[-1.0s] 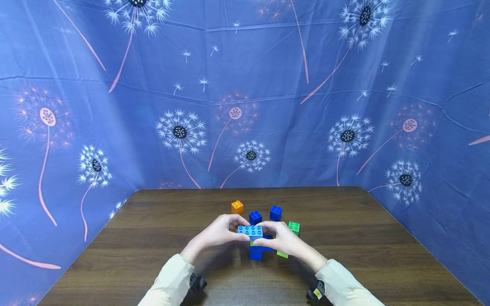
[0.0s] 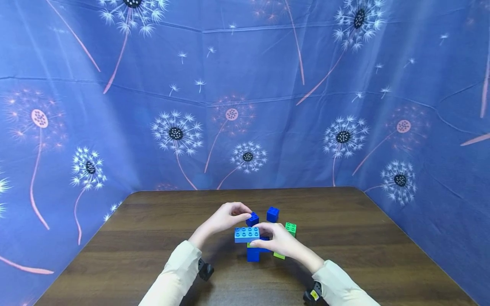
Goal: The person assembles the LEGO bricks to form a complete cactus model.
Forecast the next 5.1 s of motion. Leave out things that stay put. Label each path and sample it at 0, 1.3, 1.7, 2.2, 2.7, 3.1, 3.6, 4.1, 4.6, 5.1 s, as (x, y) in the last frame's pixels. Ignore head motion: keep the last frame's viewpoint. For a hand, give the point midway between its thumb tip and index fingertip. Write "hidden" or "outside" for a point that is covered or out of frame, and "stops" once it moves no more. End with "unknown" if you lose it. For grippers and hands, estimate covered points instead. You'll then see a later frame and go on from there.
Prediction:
dark blue square brick: (253, 219) (253, 219) (253, 219) (252, 219) (249, 220) (248, 220) (245, 219) (244, 218) (243, 216) (240, 215)
left hand: (255, 217) (256, 214) (257, 216) (255, 220) (253, 221) (252, 222) (249, 219) (247, 217) (246, 215) (243, 214)

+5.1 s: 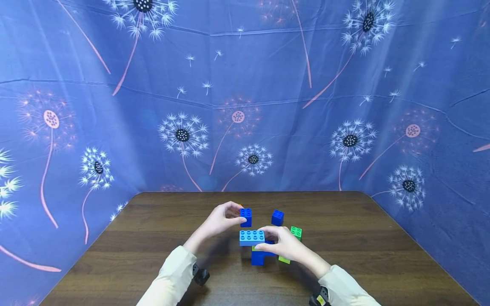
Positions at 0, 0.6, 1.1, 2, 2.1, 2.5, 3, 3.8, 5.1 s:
dark blue square brick: (246, 218) (242, 220) (240, 223) (239, 228) stops
left hand: (248, 216) (243, 219) (241, 222) (242, 226) (243, 226) (243, 229) (243, 231) (243, 231) (255, 239)

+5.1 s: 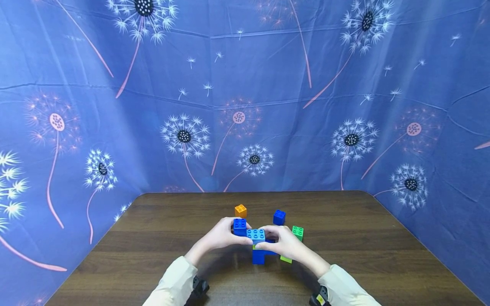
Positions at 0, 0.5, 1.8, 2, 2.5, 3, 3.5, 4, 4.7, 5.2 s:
flat lime green brick: (286, 259) (286, 259) (286, 259) (286, 259) (286, 259) (286, 255) (286, 254) (287, 255) (287, 247) (286, 243)
right hand: (261, 242) (260, 241) (272, 246) (275, 248) (283, 255) (288, 257) (290, 257) (290, 259) (290, 250) (289, 245)

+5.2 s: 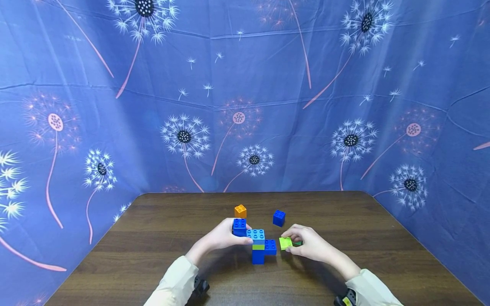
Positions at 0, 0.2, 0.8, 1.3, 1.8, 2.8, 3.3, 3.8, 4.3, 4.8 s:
flat lime green brick: (286, 243) (284, 242) (280, 241) (276, 242) stops
right hand: (289, 245) (288, 245) (283, 244) (279, 245) (278, 246) (278, 247) (280, 246) (285, 235) (290, 232) (296, 231)

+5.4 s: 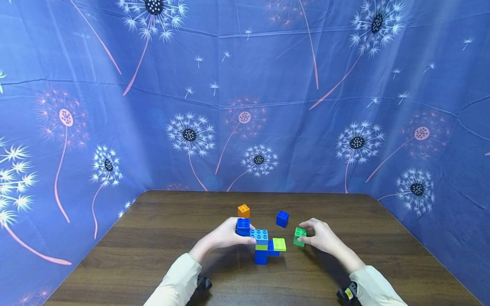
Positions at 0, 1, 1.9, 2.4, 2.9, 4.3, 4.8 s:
green square brick: (300, 236) (301, 238) (300, 237) (300, 234) (295, 233) (287, 237) (287, 237)
right hand: (304, 235) (304, 240) (303, 239) (303, 234) (297, 233) (289, 237) (289, 239)

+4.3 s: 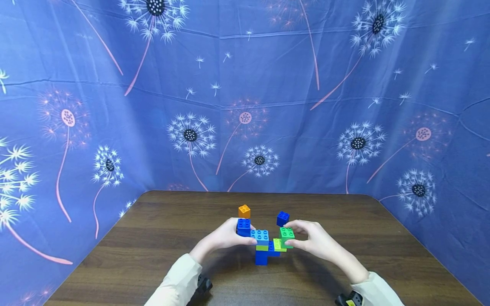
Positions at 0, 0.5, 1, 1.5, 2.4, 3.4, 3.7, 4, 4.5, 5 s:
right hand: (289, 237) (289, 239) (289, 240) (289, 240) (293, 239) (299, 230) (297, 227) (296, 222) (291, 220) (287, 218)

